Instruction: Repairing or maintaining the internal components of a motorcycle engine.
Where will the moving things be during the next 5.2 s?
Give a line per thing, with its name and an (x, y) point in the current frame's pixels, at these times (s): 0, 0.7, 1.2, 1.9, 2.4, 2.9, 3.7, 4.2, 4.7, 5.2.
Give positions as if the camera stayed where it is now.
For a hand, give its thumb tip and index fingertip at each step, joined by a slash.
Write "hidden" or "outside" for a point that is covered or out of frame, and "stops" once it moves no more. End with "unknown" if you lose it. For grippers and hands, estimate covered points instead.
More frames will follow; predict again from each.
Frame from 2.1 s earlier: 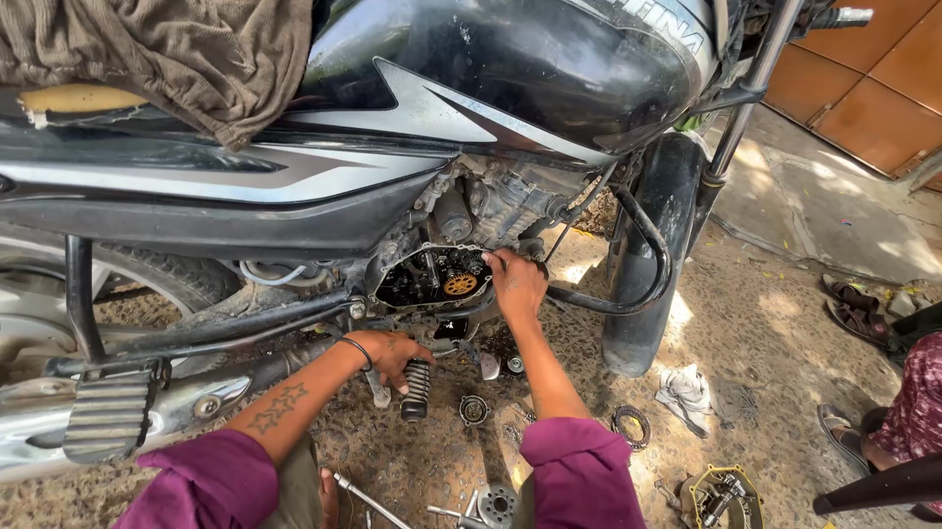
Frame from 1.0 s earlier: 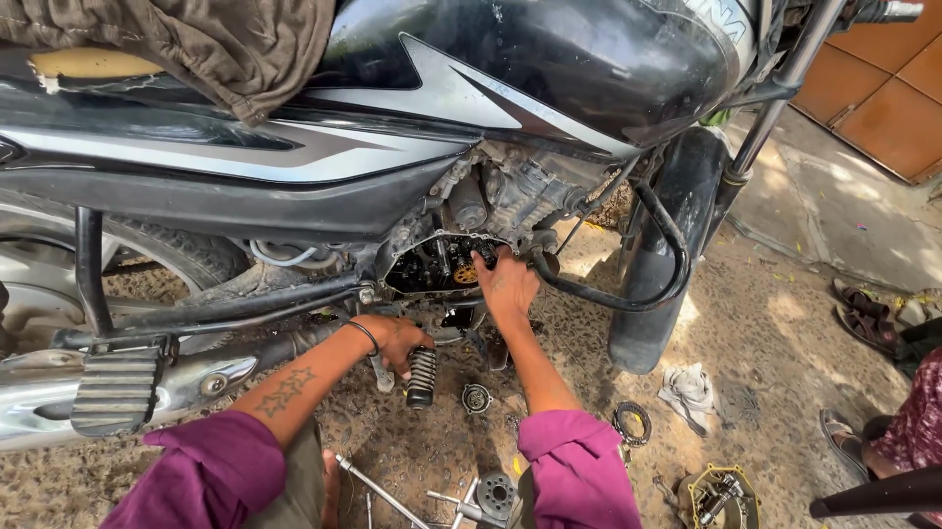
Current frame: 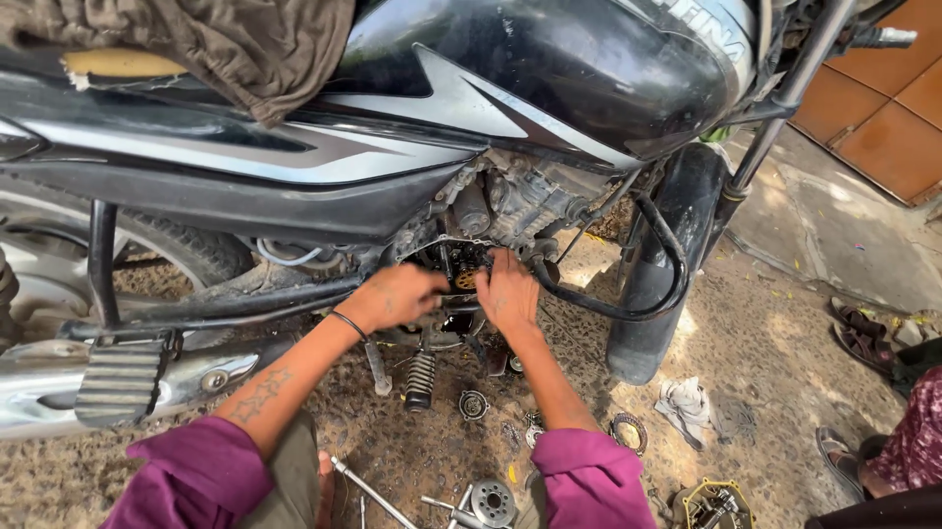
left hand: (437, 303)/(444, 289) (391, 261)/(406, 243) (387, 265)/(408, 243) (391, 266)/(409, 250) (410, 260)/(413, 250) (408, 261)/(407, 251) (395, 263)/(408, 252) (400, 262)/(409, 252) (396, 264)/(409, 248) (405, 259)/(403, 248)
right hand: (484, 270)/(496, 256) (451, 280)/(445, 266) (448, 262)/(438, 251) (435, 267)/(431, 259) (433, 261)/(435, 257) (432, 259)/(443, 260) (431, 259)/(441, 259) (431, 260)/(442, 260) (435, 250)/(442, 250) (433, 254)/(441, 249)

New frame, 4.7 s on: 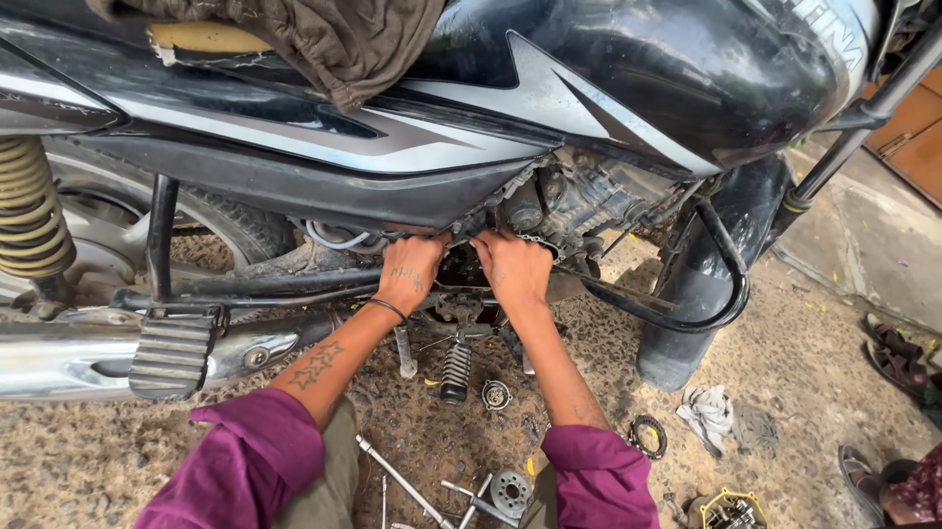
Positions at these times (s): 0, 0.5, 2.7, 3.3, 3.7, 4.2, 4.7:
thin metal scraper blade: (581, 278) (576, 276) hidden hidden hidden (503, 305) (502, 303)
left hand: (432, 253)/(447, 237) (442, 248)/(440, 236) (452, 274)/(449, 252) (442, 285)/(454, 253) (432, 280)/(453, 251) (419, 292)/(447, 253) (413, 290)/(447, 253)

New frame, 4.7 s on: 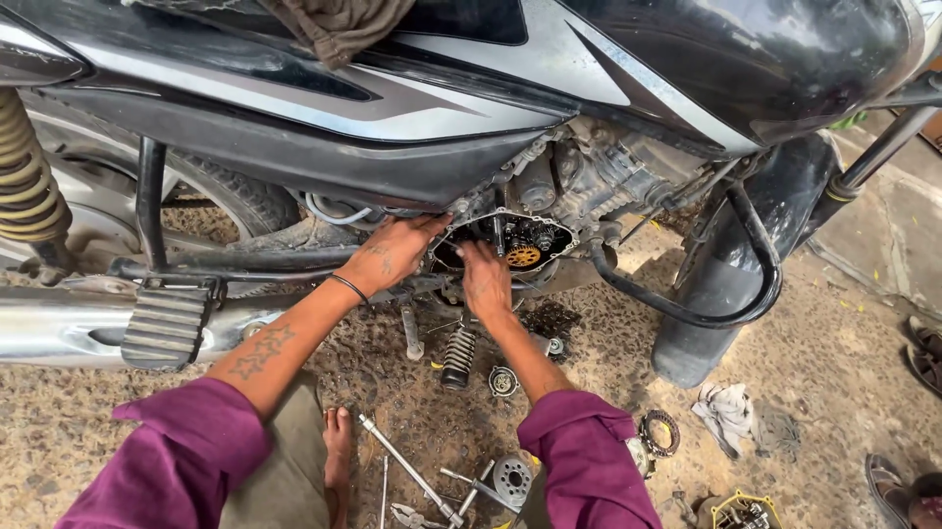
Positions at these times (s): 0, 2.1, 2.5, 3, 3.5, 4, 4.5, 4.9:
thin metal scraper blade: (500, 267) hidden hidden hidden (495, 232) (500, 227) (497, 229) (505, 238)

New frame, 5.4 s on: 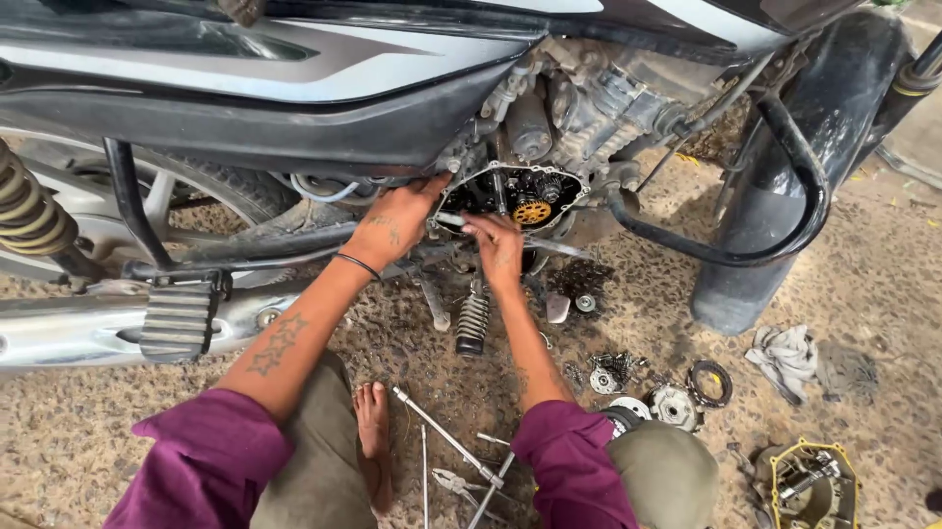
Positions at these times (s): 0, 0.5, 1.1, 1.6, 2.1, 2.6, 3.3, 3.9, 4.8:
left hand: (411, 210)/(445, 170) (411, 212)/(443, 170) (410, 209)/(442, 169) (425, 212)/(438, 176) (419, 209)/(433, 177) (421, 211)/(435, 172) (427, 209)/(434, 173) (427, 210)/(432, 179) (424, 230)/(430, 202)

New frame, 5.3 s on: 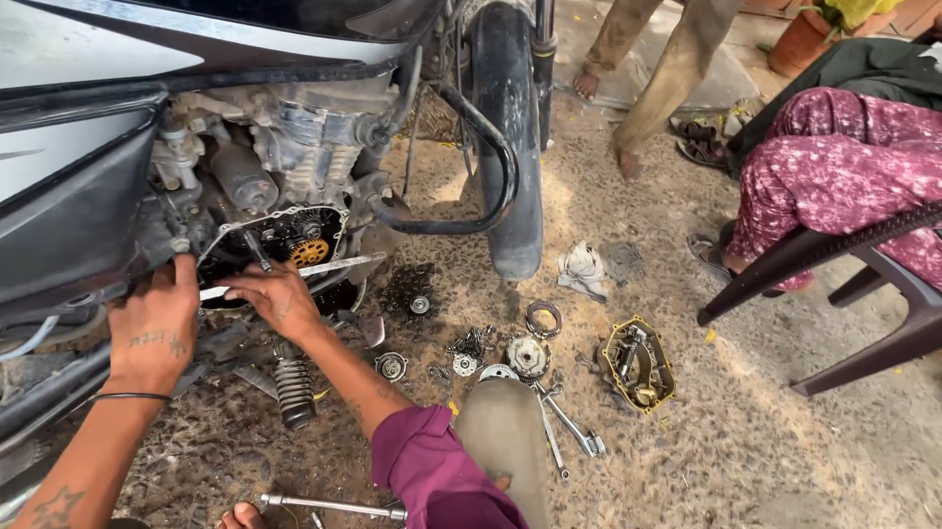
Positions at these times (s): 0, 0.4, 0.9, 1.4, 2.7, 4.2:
thin metal scraper blade: (296, 273) (292, 274) (299, 261) (299, 259) (302, 250) (302, 250)
left hand: (177, 303)/(178, 268) (180, 305)/(183, 265) (189, 268)/(192, 235) (196, 261)/(193, 237) (183, 266)/(188, 229) (176, 272)/(181, 236)
right hand: (238, 293)/(217, 279) (245, 291)/(222, 274) (250, 268)/(231, 250) (261, 263)/(237, 251) (255, 254)/(228, 242) (259, 262)/(225, 246)

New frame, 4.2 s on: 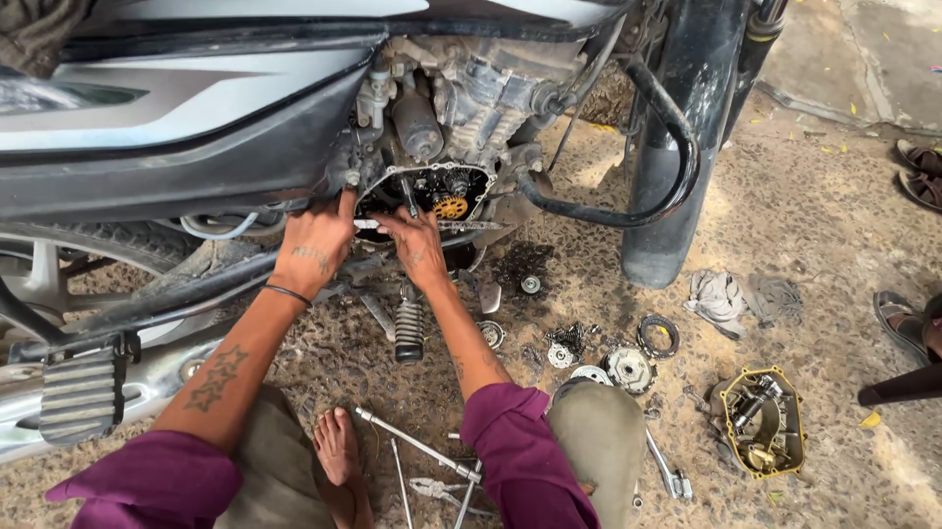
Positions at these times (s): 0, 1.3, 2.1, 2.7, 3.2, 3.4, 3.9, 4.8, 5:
left hand: (334, 227)/(344, 197) (327, 218)/(337, 195) (339, 218)/(339, 200) (338, 214)/(339, 199) (345, 217)/(338, 198) (346, 216)/(339, 193) (337, 214)/(338, 195) (338, 209)/(342, 189) (345, 213)/(342, 192)

